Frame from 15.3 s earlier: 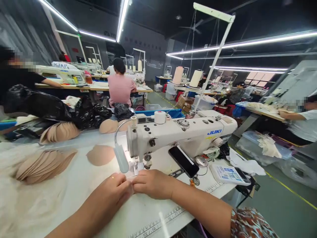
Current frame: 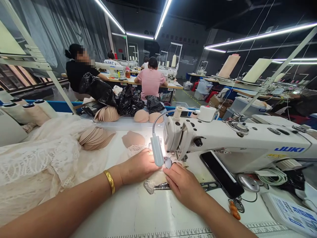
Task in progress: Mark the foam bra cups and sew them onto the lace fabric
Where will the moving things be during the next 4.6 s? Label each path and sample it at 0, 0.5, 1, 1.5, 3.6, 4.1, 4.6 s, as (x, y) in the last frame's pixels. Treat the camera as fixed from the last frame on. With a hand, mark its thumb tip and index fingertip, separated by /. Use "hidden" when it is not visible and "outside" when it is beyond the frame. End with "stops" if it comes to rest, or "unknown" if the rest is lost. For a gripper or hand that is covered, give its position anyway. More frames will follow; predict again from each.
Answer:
beige foam bra cup: (158, 176) (156, 176) (144, 204) outside hidden (158, 188) (161, 179)
cream lace fabric piece: (149, 176) (150, 177) (133, 203) outside hidden (157, 216) (165, 204)
left hand: (158, 167)/(161, 172) (155, 161)/(155, 166) (139, 228)/(152, 220) outside/(156, 229) unknown
right hand: (170, 175)/(162, 174) (169, 176)/(164, 178) (151, 211)/(159, 183) (168, 227)/(165, 198) unknown

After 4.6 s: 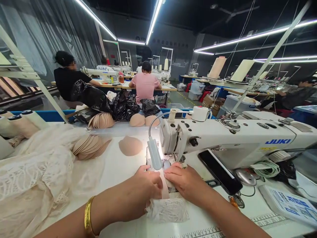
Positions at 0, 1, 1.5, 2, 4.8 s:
beige foam bra cup: (161, 184) (162, 182) (163, 176) (160, 171) (157, 169)
cream lace fabric piece: (167, 209) (168, 203) (166, 194) (162, 187) (161, 168)

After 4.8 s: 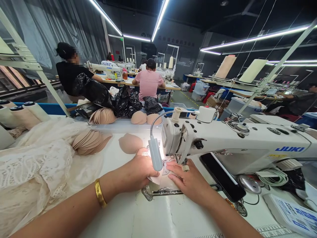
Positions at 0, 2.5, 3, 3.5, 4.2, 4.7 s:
beige foam bra cup: (157, 169) (157, 170) (153, 160) (150, 154) (145, 159) (145, 159)
cream lace fabric piece: (161, 168) (147, 156) (146, 151) (141, 149) (134, 156) (134, 156)
sheer cream mesh piece: (89, 169) (89, 169) (89, 169) (89, 169) (64, 198) (125, 231)
left hand: (149, 174)/(154, 180) (152, 185)/(151, 192) unknown
right hand: (172, 173)/(167, 172) (171, 186)/(168, 194) (170, 177)/(165, 179) (172, 176)/(166, 173) (148, 226)/(141, 224) (132, 232)/(114, 230)

